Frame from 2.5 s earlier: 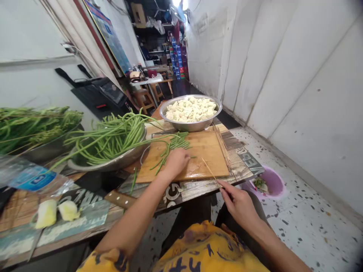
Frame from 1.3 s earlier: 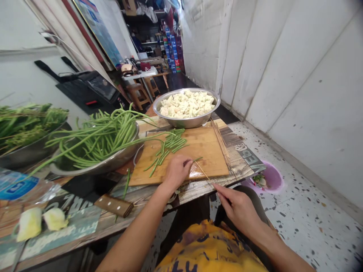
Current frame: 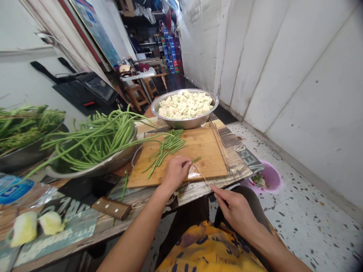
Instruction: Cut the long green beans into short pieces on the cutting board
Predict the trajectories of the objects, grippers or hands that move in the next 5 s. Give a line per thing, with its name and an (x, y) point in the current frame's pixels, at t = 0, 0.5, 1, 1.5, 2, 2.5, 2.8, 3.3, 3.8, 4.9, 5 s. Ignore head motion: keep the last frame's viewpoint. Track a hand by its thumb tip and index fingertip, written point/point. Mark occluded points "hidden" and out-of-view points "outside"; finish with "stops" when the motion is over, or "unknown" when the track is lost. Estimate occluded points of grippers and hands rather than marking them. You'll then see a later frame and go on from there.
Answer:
bamboo skewer: (203, 177) (202, 177) (202, 175) (198, 169) (200, 167) (199, 169) (200, 171) (200, 170) (199, 170) (197, 165) (197, 165)
short green bean piece: (193, 162) (193, 161) (193, 161) (192, 160) (199, 165) (197, 167) (198, 169) (198, 169) (198, 169) (196, 163) (196, 164)
short green bean piece: hidden hidden hidden hidden hidden hidden (187, 154) (188, 153) (188, 152) (194, 161) (195, 161)
left hand: (190, 163)/(192, 165) (190, 162)/(192, 165) (190, 163)/(192, 166) (189, 162)/(192, 164) (197, 166)/(199, 168) (178, 150)/(179, 152) (185, 155)/(187, 157) (185, 155)/(187, 157) (184, 155)/(187, 157) (181, 151)/(182, 150) (182, 151)/(183, 151)
right hand: (217, 196)/(208, 187) (216, 193)/(206, 186) (212, 192)/(202, 187) (205, 180)/(199, 178) (209, 187)/(208, 185) (212, 186)/(205, 185) (213, 189)/(205, 186) (213, 188)/(206, 187) (213, 187)/(206, 192) (207, 178)/(205, 184) (208, 180)/(205, 185)

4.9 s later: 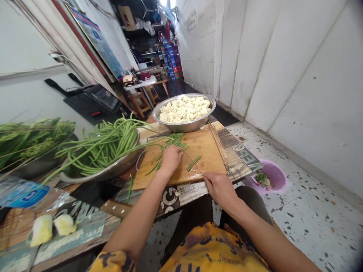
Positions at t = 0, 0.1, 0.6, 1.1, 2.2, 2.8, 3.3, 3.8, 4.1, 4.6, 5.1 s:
bamboo skewer: (196, 165) (196, 166) (197, 167) (196, 167) (196, 167) (195, 167) (191, 160) (192, 163) (193, 164) (196, 166) (196, 166)
short green bean piece: (195, 164) (195, 164) (196, 166) (195, 166) (195, 166) (194, 165) (189, 158) (191, 162) (193, 163) (195, 165) (195, 165)
short green bean piece: (193, 162) (194, 162) (195, 164) (194, 164) (193, 164) (192, 163) (188, 157) (190, 160) (192, 162) (194, 164) (194, 164)
short green bean piece: (183, 150) (183, 151) (185, 153) (185, 154) (185, 153) (184, 153) (187, 155) (189, 159) (190, 160) (193, 162) (193, 162)
short green bean piece: hidden hidden hidden hidden hidden hidden hidden (178, 148) (180, 150) (185, 152) (185, 152)
right hand: (205, 177)/(205, 184) (206, 179)/(205, 184) (208, 181)/(205, 185) (208, 181)/(205, 186) (208, 182)/(205, 187) (207, 179)/(206, 186) (199, 169)/(199, 174) (203, 176)/(203, 181) (207, 180)/(202, 179) (209, 183)/(203, 182) (209, 182)/(204, 182)

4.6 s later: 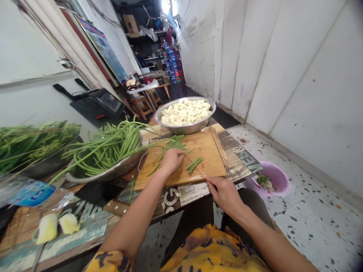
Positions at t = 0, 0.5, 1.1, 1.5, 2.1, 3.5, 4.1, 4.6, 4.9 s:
short green bean piece: (186, 153) (186, 154) (186, 154) (186, 154) (185, 154) (190, 160) stops
left hand: (182, 155)/(186, 153) (181, 156)/(185, 153) (181, 156)/(184, 153) (181, 156)/(185, 154) (181, 155)/(186, 155) (177, 151)/(178, 152) (181, 154)/(183, 154) stops

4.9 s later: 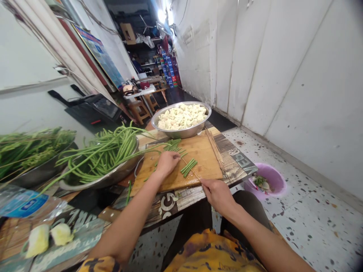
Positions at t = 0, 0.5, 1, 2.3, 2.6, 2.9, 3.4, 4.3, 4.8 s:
short green bean piece: (180, 157) (180, 158) (179, 157) (188, 163) stops

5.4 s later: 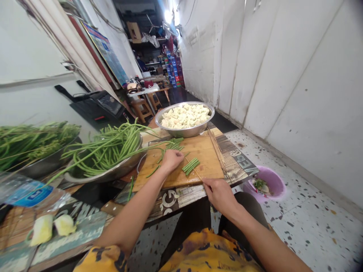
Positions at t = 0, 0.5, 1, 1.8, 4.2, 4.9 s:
bamboo skewer: (193, 169) (193, 169) (192, 167) (193, 167) (187, 172) (189, 172)
short green bean piece: (192, 169) (192, 169) (191, 167) (191, 165) (184, 169) (186, 169)
short green bean piece: (192, 168) (192, 167) (190, 165) (190, 164) (183, 168) (185, 168)
short green bean piece: (191, 166) (191, 166) (189, 164) (189, 163) (182, 167) (184, 167)
short green bean piece: (189, 165) (189, 164) (188, 162) (188, 162) (181, 166) (183, 166)
short green bean piece: (189, 163) (189, 163) (187, 161) (187, 160) (180, 165) (182, 165)
short green bean piece: (184, 156) (184, 157) (184, 157) (186, 158) (179, 164) (182, 164)
left hand: (182, 158)/(183, 158) (182, 158)/(183, 158) (182, 158)/(183, 158) (177, 151)/(178, 151) unknown
right hand: (205, 184)/(202, 188) (206, 181)/(206, 189) (204, 178)/(205, 187) (204, 178)/(204, 184) (198, 184)/(195, 181) (200, 185)/(196, 181)

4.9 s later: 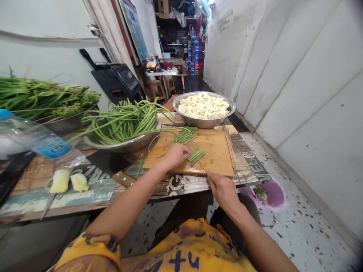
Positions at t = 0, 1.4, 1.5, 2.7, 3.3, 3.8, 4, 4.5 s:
short green bean piece: (192, 153) (195, 152) (198, 152) (199, 155) (198, 155) (198, 155) (197, 154) (194, 147)
short green bean piece: hidden (187, 139) (189, 141) (194, 148) stops
left hand: (188, 155)/(190, 156) (187, 141)/(185, 143) (188, 141)/(187, 143) (191, 148)/(193, 150) stops
right hand: (210, 178)/(205, 173) (212, 178)/(208, 173) (213, 177)/(209, 174) (216, 182)/(210, 177) (215, 182)/(209, 178) (213, 181)/(209, 181) (213, 180)/(209, 180) (208, 170)/(207, 174)

